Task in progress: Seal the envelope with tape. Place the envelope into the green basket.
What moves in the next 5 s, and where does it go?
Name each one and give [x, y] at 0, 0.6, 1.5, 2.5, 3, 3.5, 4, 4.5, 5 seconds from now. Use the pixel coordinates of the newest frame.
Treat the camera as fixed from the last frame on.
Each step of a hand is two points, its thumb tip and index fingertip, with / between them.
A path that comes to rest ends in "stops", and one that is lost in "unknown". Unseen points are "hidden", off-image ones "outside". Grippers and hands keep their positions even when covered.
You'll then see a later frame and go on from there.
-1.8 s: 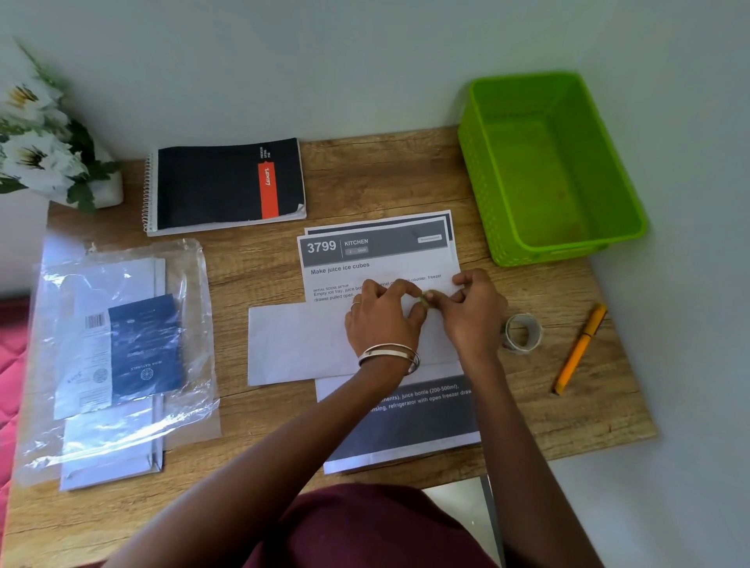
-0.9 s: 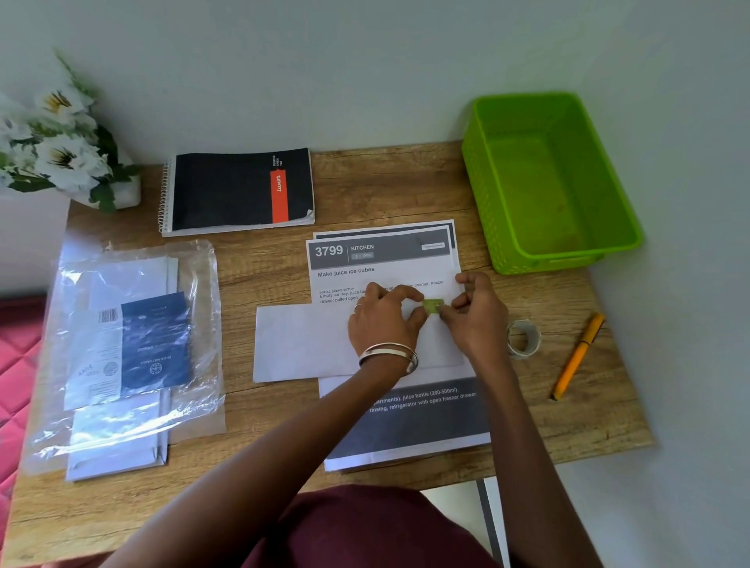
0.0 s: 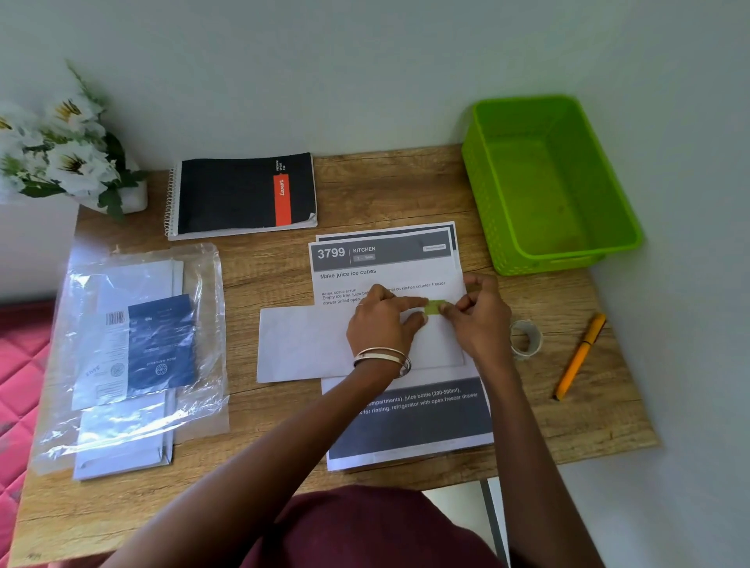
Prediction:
white envelope with green stamp: [356, 340] [356, 340] [358, 328] [507, 250] [582, 202] [555, 204] stops
small green stamp sticker: [435, 307] [434, 306] [438, 309] [640, 293] [643, 228] [634, 247] [614, 238] stops
left hand: [425, 309]/[423, 295] [418, 311]/[417, 297] [270, 323]/[271, 325] [378, 197]/[377, 182] [421, 237]/[428, 236] [437, 248]/[447, 247] [345, 311]/[324, 286] [329, 309]/[320, 301] [316, 283]/[318, 273]
right hand: [441, 302]/[464, 280] [451, 294]/[465, 283] [424, 343]/[455, 322] [614, 330]/[625, 307] [617, 246]/[624, 235] [615, 234]/[640, 236] [439, 319]/[458, 294] [429, 323]/[464, 290] [428, 321]/[460, 285]

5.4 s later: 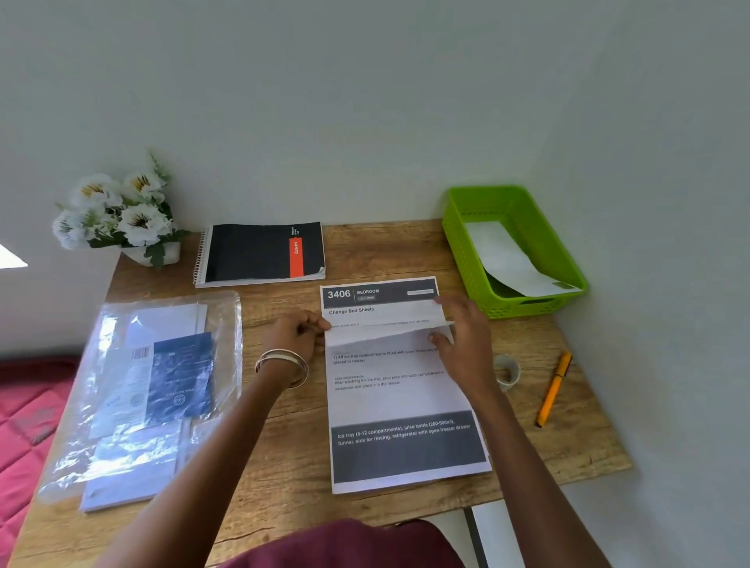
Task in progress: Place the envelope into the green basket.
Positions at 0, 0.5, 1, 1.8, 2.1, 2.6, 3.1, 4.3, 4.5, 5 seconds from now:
printed sheet headed 3799: [401, 398] [394, 397] [401, 398] [398, 393] [396, 375] [394, 370] [393, 368] [391, 364] [389, 352] [382, 338]
left hand: [312, 329]/[327, 328] [350, 358]/[343, 333] [348, 358]/[344, 331] [358, 388]/[346, 351] [352, 376]/[344, 351] [361, 410]/[340, 347] [359, 412]/[360, 367] [366, 427]/[356, 372] [352, 396]/[353, 380] [338, 357]/[323, 323]
right hand: [429, 335]/[434, 298] [391, 366]/[401, 340] [409, 359]/[431, 320] [419, 481]/[400, 416] [421, 429]/[412, 411] [380, 414]/[394, 368] [443, 401]/[457, 362] [436, 400]/[425, 387] [437, 378]/[429, 364] [428, 345]/[436, 315]

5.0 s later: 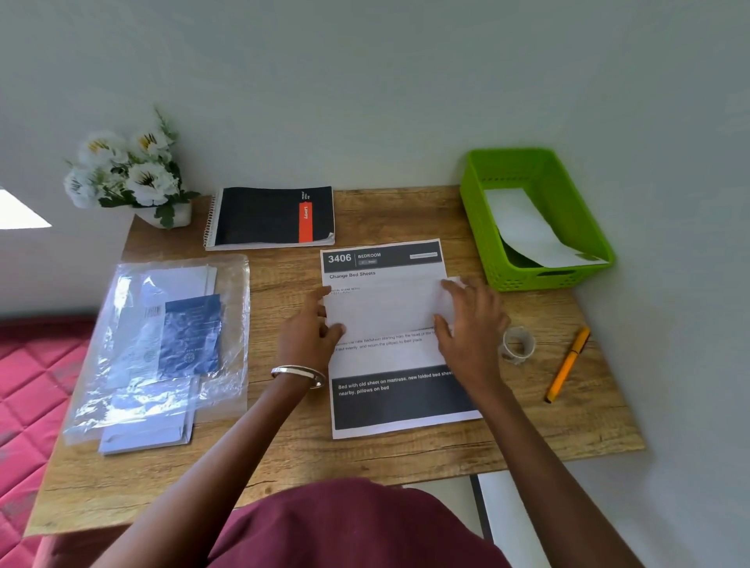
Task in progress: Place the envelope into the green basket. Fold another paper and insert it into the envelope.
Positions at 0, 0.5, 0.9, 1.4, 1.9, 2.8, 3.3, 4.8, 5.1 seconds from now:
printed sheet headed 3799: [389, 307] [391, 310] [387, 309] [387, 308] [386, 313] [380, 343] [372, 345] stops
clear plastic bag with blue label: [163, 343] [163, 343] [163, 343] [163, 343] [163, 343] [163, 343] [163, 343] [145, 346] [139, 350]
left hand: [343, 324]/[329, 289] [342, 331]/[348, 308] [355, 342]/[349, 300] [353, 333]/[337, 325] [317, 300]/[314, 286] [331, 358]/[323, 336] [218, 403]/[222, 394] [105, 433]/[101, 437] [112, 451]/[95, 418]
right hand: [436, 315]/[445, 284] [370, 330]/[370, 295] [415, 323]/[430, 280] [417, 330]/[429, 280] [444, 305]/[445, 309] [410, 353]/[414, 331] [331, 376]/[328, 361] [162, 430]/[165, 419] [150, 430]/[156, 418]

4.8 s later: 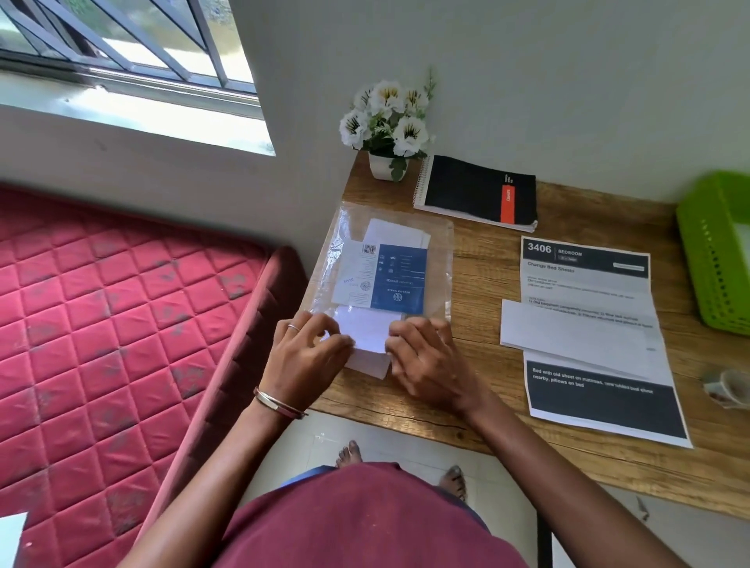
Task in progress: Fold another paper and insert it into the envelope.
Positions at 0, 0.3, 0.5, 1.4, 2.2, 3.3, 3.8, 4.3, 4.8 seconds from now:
plain white envelope with yellow-lined flap: [369, 330] [372, 332] [370, 329] [476, 313] [578, 322] [526, 335] [526, 317] [521, 331] [510, 334]
left hand: [353, 337]/[348, 340] [357, 354]/[354, 323] [347, 371]/[335, 305] [343, 339]/[356, 311] [545, 332]/[558, 323] [514, 283]/[525, 293] [575, 386]/[573, 279] [567, 383]/[569, 288] [568, 381]/[566, 303]
right hand: [391, 351]/[392, 343] [390, 347]/[392, 339] [399, 342]/[396, 336] [578, 225]/[597, 209] [645, 343]/[653, 313] [620, 341]/[625, 321] [616, 324]/[617, 310] [598, 334]/[595, 316] [604, 328]/[611, 302]

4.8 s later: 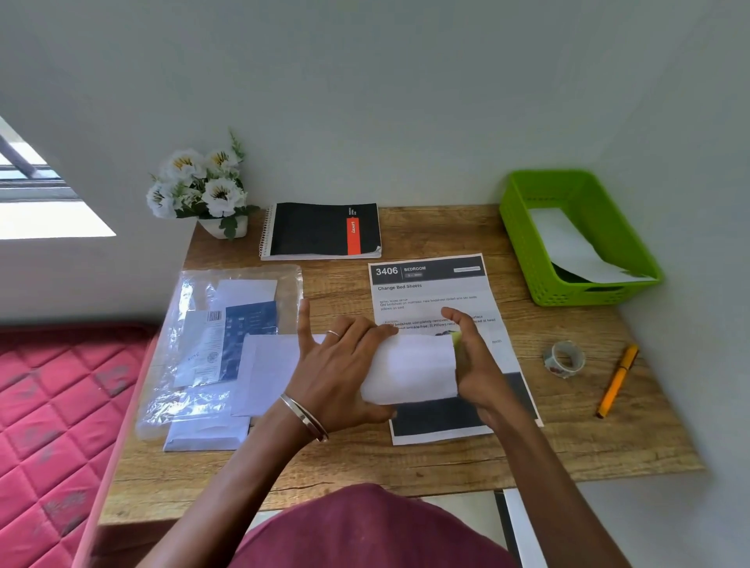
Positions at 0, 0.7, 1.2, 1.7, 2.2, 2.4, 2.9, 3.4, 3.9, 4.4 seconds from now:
printed sheet headed 3799: hidden [441, 350] [453, 331] [477, 317] [466, 329] [439, 334] hidden hidden hidden hidden
plain white envelope with yellow-lined flap: [346, 372] [306, 364] [304, 367] [296, 358] [309, 365] [325, 367] [329, 370] [331, 372] [335, 375] [351, 394]
left hand: [397, 408]/[387, 329] [356, 387]/[334, 319] [355, 391]/[330, 320] [348, 380]/[321, 310] [364, 397]/[337, 316] [381, 400]/[355, 321] [386, 400]/[360, 322] [390, 402]/[364, 324] [397, 405]/[364, 317] [372, 342]/[370, 338]
right hand: [433, 341]/[436, 313] [446, 357]/[499, 344] [483, 329]/[492, 321] [525, 329]/[537, 316] [500, 325]/[508, 310] [457, 330]/[492, 307] [417, 340]/[414, 340] [409, 343]/[411, 339] [409, 359]/[417, 327] [434, 352]/[437, 341]

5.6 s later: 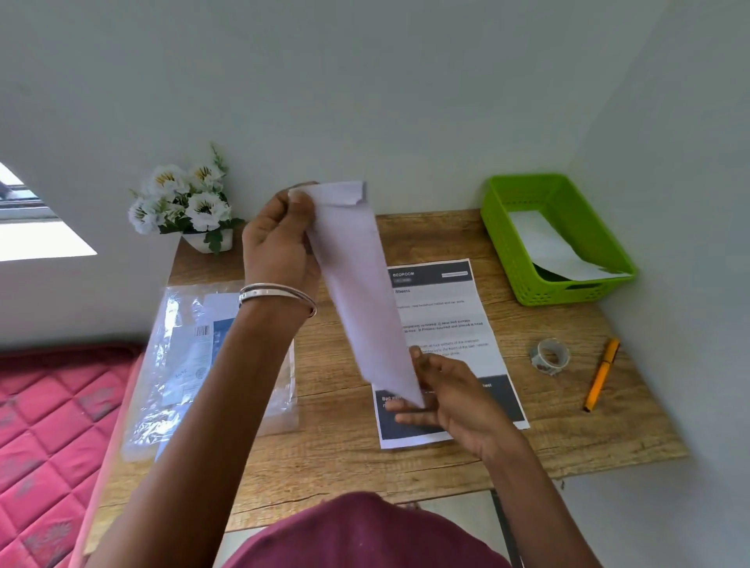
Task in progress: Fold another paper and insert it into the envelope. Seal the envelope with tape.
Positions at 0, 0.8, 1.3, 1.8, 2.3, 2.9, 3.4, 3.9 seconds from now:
plain white envelope with yellow-lined flap: [361, 287] [407, 344] [396, 352] [391, 355] [384, 356] stops
small roll of patterned tape: [550, 356] [550, 356] [550, 356] [550, 356] [560, 358] [545, 354] [488, 347] [481, 342]
left hand: [303, 194]/[319, 194] [328, 342]/[306, 316] [337, 381]/[345, 353] [373, 382]/[393, 348] [431, 365]/[440, 349] [482, 383]/[492, 371] [471, 357]/[451, 316] [467, 370]/[461, 301]
right hand: [408, 353]/[395, 364] [474, 334]/[497, 315] [454, 350]/[464, 324] [441, 374]/[431, 348] [570, 365]/[552, 344] [537, 370]/[540, 355] [482, 368]/[479, 351] [480, 360]/[475, 338]

